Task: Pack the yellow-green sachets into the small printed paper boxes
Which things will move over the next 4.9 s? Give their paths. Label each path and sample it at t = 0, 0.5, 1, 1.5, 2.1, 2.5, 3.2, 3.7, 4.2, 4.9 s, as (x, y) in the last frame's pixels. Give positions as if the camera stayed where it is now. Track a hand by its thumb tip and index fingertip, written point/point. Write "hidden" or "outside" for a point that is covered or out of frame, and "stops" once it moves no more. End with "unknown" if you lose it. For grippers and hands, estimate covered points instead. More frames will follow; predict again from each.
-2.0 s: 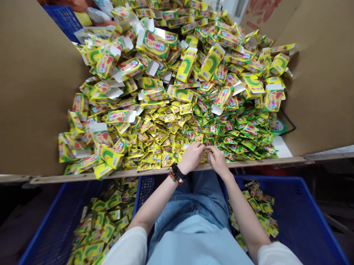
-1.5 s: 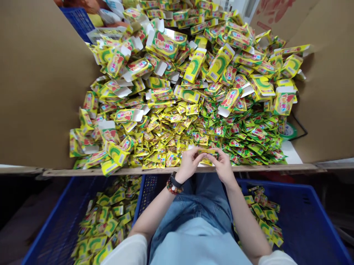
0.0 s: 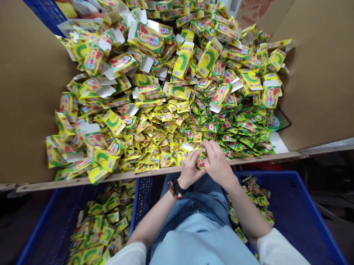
small yellow printed paper box: (201, 161) (201, 160) (196, 159) (197, 160) (196, 158) (194, 159) (192, 159) hidden hidden hidden
left hand: (206, 164)/(204, 151) (206, 164)/(201, 151) (201, 158)/(196, 150) (203, 160)/(194, 150) (200, 158)/(196, 150) (202, 161)/(191, 151) (195, 161)/(190, 152) (191, 159)/(189, 148) (184, 144)/(186, 143) (179, 153)/(183, 142)
right hand: (209, 156)/(198, 148) (210, 159)/(196, 151) (201, 158)/(194, 146) (199, 153)/(197, 148) (198, 151)/(195, 146) (198, 158)/(198, 142) (191, 163)/(185, 154) (234, 172)/(231, 163) (210, 145)/(206, 141) (191, 156)/(187, 156)

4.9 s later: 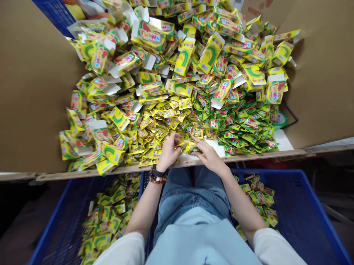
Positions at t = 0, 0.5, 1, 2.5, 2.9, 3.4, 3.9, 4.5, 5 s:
small yellow printed paper box: (111, 152) (111, 152) hidden (190, 157) (191, 158) (193, 157) (195, 157) (191, 157) (195, 162)
bunch of yellow-green sachets: (189, 146) (204, 148) (202, 148) (192, 149) hidden hidden hidden hidden hidden
left hand: (180, 148)/(184, 138) (133, 149)/(112, 140) unknown
right hand: (192, 151)/(187, 151) (204, 147)/(199, 142) (201, 147)/(200, 146) (194, 151)/(190, 148) (195, 155)/(197, 138) (192, 155)/(188, 147) (196, 153)/(191, 144) (189, 161)/(186, 147) (201, 164)/(194, 154)

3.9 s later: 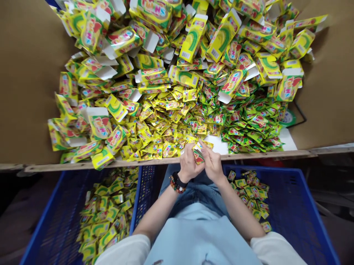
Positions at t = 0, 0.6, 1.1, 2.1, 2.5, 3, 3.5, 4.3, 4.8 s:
small yellow printed paper box: (116, 138) (116, 138) (116, 138) (116, 138) (116, 138) (116, 138) (116, 138) (177, 144) (185, 146)
bunch of yellow-green sachets: hidden hidden hidden (194, 134) (197, 144) (204, 145) (200, 143) (212, 140) (201, 149)
left hand: (203, 158)/(197, 145) (197, 157)/(194, 144) (206, 163)/(202, 148) (194, 139)/(193, 134) (196, 144)/(195, 142) (187, 142)/(191, 137) (165, 139)/(166, 132) (172, 155)/(184, 147) (184, 154)/(186, 132)
right hand: (200, 151)/(195, 140) (192, 158)/(189, 143) (205, 162)/(198, 152) (198, 134)/(196, 130) (200, 145)/(201, 138) (205, 142)/(205, 141) (199, 145)/(200, 139) (213, 139)/(215, 134) (203, 149)/(199, 148)

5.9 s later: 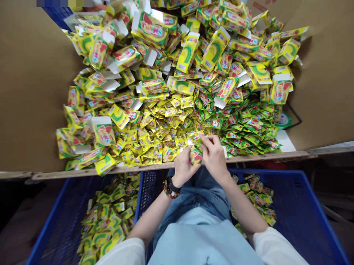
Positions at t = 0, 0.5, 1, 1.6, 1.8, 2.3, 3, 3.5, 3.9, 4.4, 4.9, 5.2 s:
small yellow printed paper box: (91, 157) (91, 157) (91, 157) (91, 157) (91, 157) (91, 157) (91, 157) (91, 157) (91, 157) (92, 157) (181, 156) (191, 156)
bunch of yellow-green sachets: hidden hidden hidden hidden hidden (197, 146) (194, 150) (200, 150) (199, 151) (200, 151) (204, 137) (203, 146)
left hand: (198, 161)/(194, 147) (202, 161)/(193, 147) (202, 161)/(196, 147) (192, 162)/(186, 146) (165, 153)/(165, 148) (185, 144)/(190, 143) (190, 149)/(188, 146) (146, 155)/(136, 150) unknown
right hand: (205, 143)/(197, 135) (198, 153)/(193, 154) (196, 156)/(192, 147) (228, 165)/(225, 161) (234, 148)/(231, 145) (207, 143)/(206, 144) (199, 146)/(199, 147) (200, 149)/(199, 146) (200, 149)/(200, 147) (199, 150)/(199, 147) (208, 137)/(209, 134) (203, 143)/(203, 141)

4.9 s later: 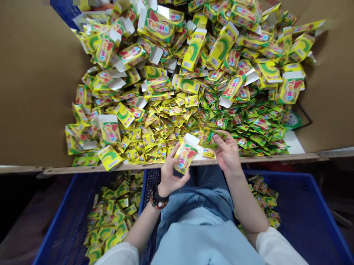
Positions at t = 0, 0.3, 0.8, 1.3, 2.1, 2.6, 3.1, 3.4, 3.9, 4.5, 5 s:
small yellow printed paper box: (185, 155) (195, 155) (199, 156) (200, 159) (199, 157) hidden hidden hidden hidden hidden hidden
small yellow printed paper box: (110, 158) (110, 158) (110, 158) (110, 158) (110, 158) (110, 158) (110, 158) (110, 158) (110, 158) (103, 161) (135, 154)
bunch of yellow-green sachets: (209, 137) (207, 146) hidden hidden hidden hidden hidden hidden hidden hidden hidden
bunch of yellow-green sachets: hidden hidden hidden hidden hidden hidden (229, 139) (212, 147) (204, 148) (218, 149) (213, 147)
left hand: (186, 169)/(180, 163) (195, 164)/(192, 146) (203, 156)/(198, 146) (206, 161)/(199, 151) (204, 158)/(197, 145) (200, 160)/(197, 152) (209, 152)/(206, 144) (206, 151)/(209, 146) (205, 149)/(198, 141) (141, 152)/(131, 151) (133, 159)/(136, 154)
right hand: (214, 137)/(214, 133) (208, 143)/(208, 141) (201, 146)/(196, 142) (201, 152)/(198, 140) (198, 156)/(192, 146) (241, 161)/(238, 156) (229, 136)/(226, 135) (216, 146)/(214, 147) (204, 149)/(205, 144) (215, 151)/(219, 147) (213, 148)/(214, 145)

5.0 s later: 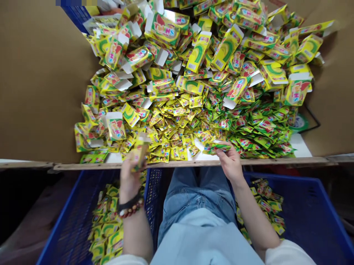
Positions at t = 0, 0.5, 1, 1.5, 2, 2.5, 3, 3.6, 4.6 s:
small yellow printed paper box: (141, 152) (199, 153) (203, 156) (204, 159) (203, 159) hidden hidden hidden hidden
bunch of yellow-green sachets: hidden hidden hidden hidden hidden hidden hidden (203, 151) (214, 152)
left hand: (138, 158)/(141, 152) (199, 158)/(195, 147) (207, 158)/(201, 147) (210, 163)/(200, 151) (208, 160)/(200, 146) (184, 146)/(178, 136) (168, 134)/(171, 131) (202, 150)/(206, 140) (134, 120)/(132, 105)
right hand: (216, 149)/(217, 146) (212, 147)/(210, 144) (210, 151)/(202, 146) (208, 156)/(210, 138) (203, 156)/(198, 147) (242, 170)/(239, 166) (223, 128)/(218, 127) (202, 151)/(199, 145) (215, 153)/(217, 149)

